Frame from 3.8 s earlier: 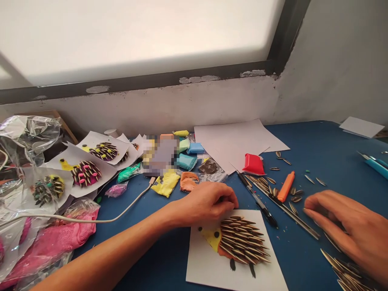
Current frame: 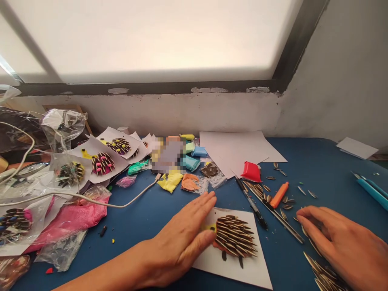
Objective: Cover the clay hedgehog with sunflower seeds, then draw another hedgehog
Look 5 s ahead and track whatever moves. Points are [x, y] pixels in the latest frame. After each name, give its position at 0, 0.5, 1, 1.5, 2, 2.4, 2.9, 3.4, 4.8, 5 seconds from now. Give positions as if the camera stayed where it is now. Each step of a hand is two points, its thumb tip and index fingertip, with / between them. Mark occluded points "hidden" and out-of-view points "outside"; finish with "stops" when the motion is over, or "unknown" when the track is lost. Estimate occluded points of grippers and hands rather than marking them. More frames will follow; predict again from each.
black pen: [253, 205] [253, 205] [253, 205] [268, 205] [253, 194] stops
left hand: [214, 236]/[218, 200] [199, 213]/[206, 215] [211, 208]/[215, 210] [248, 189]/[250, 196] [224, 200]/[226, 208] [220, 215]/[224, 223] [222, 220]/[229, 222] [220, 220]/[229, 223] [224, 220]/[229, 220] [225, 219]/[230, 220]
right hand: [300, 217]/[296, 223] [298, 219]/[297, 221] [286, 222]/[288, 230] [283, 221]/[282, 228] [279, 222]/[274, 224] [275, 222]/[268, 224] [302, 214]/[296, 215] [292, 216]/[290, 219] [304, 217]/[295, 218] [322, 214]/[312, 213]

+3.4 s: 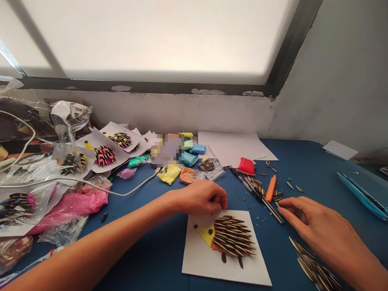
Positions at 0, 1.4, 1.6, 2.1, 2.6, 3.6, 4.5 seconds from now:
left hand: [215, 208]/[222, 212] [218, 208]/[223, 209] [219, 207]/[223, 209] [218, 207]/[223, 209] [218, 208]/[223, 209] [215, 184]/[220, 188] [205, 172]/[216, 164]
right hand: [279, 204]/[278, 209] [288, 205]/[282, 208] [304, 201]/[296, 203] [264, 207]/[265, 215] [256, 197]/[258, 203] [262, 194]/[264, 206] [262, 194]/[268, 210]

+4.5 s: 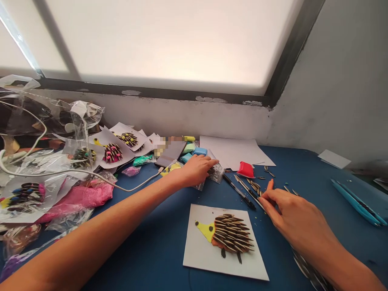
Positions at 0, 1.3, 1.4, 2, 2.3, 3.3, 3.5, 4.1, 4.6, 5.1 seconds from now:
clear bag of dark clay: [215, 171] [247, 189] [249, 186] [244, 186] [222, 173] [217, 169] stops
left hand: [206, 173]/[217, 165] [241, 196]/[252, 186] [245, 196]/[255, 182] [246, 177]/[250, 176] [216, 169]/[226, 170] [193, 181]/[203, 182] [207, 176]/[218, 175] [216, 208]/[219, 211] [212, 209]/[216, 212] [213, 211]/[213, 214]
right hand: [260, 192]/[266, 209] [255, 187]/[257, 202] [257, 184]/[260, 199] [254, 185]/[254, 191] [254, 189]/[255, 196] [260, 194]/[259, 203] [260, 198]/[259, 206] [249, 207]/[246, 218] [244, 211]/[249, 226] [244, 209]/[248, 225]

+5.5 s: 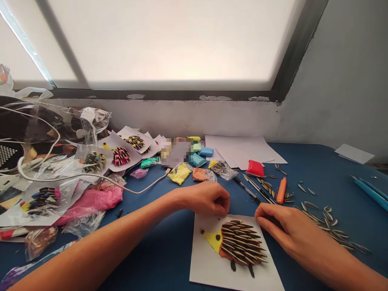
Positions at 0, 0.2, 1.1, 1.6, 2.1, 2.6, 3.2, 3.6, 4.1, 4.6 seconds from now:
clear bag of dark clay: [224, 171] [224, 171] [224, 171] [224, 171] [224, 171] [230, 173] [246, 181] [251, 183] [259, 186] [258, 181]
black pen: [247, 191] [247, 191] [247, 191] [247, 191] [256, 192] [265, 192] hidden hidden hidden hidden
left hand: [222, 214]/[224, 218] [222, 214]/[223, 217] [229, 206]/[229, 208] [237, 194]/[235, 175] [238, 197]/[240, 180] [222, 182]/[226, 176] [233, 181]/[236, 187] [248, 189]/[252, 179] [211, 169]/[217, 166] [210, 174]/[218, 166]
right hand: [257, 215]/[262, 233] [256, 215]/[260, 232] [297, 204]/[298, 215] [264, 203]/[265, 209] [272, 206]/[279, 220] [277, 205]/[278, 204] [266, 199]/[261, 190] [263, 194]/[263, 205] [269, 194]/[269, 179] [264, 194]/[260, 188]

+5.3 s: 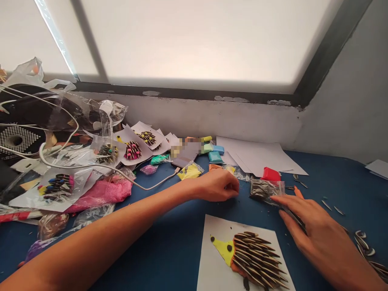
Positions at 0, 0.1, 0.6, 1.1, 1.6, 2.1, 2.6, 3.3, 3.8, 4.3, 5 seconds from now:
clear bag of dark clay: [267, 190] [268, 192] [259, 195] [259, 198] [259, 198] [259, 198] [259, 198] [259, 198] [259, 198] [251, 185] [242, 179]
small clear bag of yellow clay: [232, 171] [232, 171] [232, 171] [232, 171] [232, 171] [232, 171] [235, 171] [276, 183] [295, 188] [296, 185] [277, 201]
clear bag of orange clay: [215, 168] [215, 168] [215, 168] [215, 168] [215, 168] [216, 179] [216, 188] [217, 193] [220, 192] [219, 187] [216, 178]
left hand: [235, 194]/[234, 199] [238, 211]/[232, 209] [230, 224]/[229, 220] [231, 225]/[229, 224] [241, 207]/[243, 191] [219, 178]/[224, 178] [231, 176]/[237, 164] [265, 191]/[282, 178] [217, 189]/[225, 186] [239, 185]/[253, 192] [291, 202]/[273, 201]
right hand: [279, 209]/[268, 197] [278, 211]/[267, 199] [278, 209]/[265, 192] [288, 212]/[277, 203] [287, 218]/[272, 206] [286, 222]/[273, 211] [287, 222]/[275, 212] [299, 196]/[278, 197] [309, 193]/[299, 199] [314, 194]/[300, 198] [295, 203]/[284, 214]

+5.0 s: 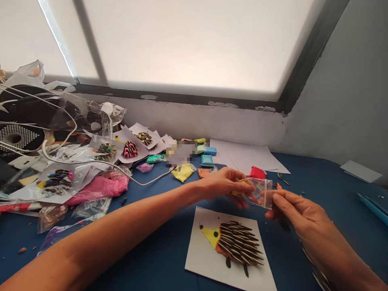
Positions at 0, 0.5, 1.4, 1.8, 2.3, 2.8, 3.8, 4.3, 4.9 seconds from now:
clear bag of dark clay: [228, 173] [221, 169] stops
small clear bag of yellow clay: [256, 191] [256, 195] [255, 198] [252, 197] [260, 199] [258, 198] [260, 198] stops
left hand: [265, 190]/[254, 193] [266, 194]/[255, 195] [269, 197]/[255, 198] [266, 194]/[256, 199] [268, 197]/[261, 203] [268, 197]/[260, 203] [271, 197]/[259, 202] [274, 191]/[262, 203] [274, 196]/[260, 195]
right hand: [269, 191]/[263, 203] [264, 195]/[263, 202] [264, 198]/[266, 212] [257, 199]/[261, 206] [264, 193]/[261, 204] [260, 199]/[260, 204] [264, 194]/[266, 212] [270, 191]/[271, 208] [261, 197]/[268, 206]

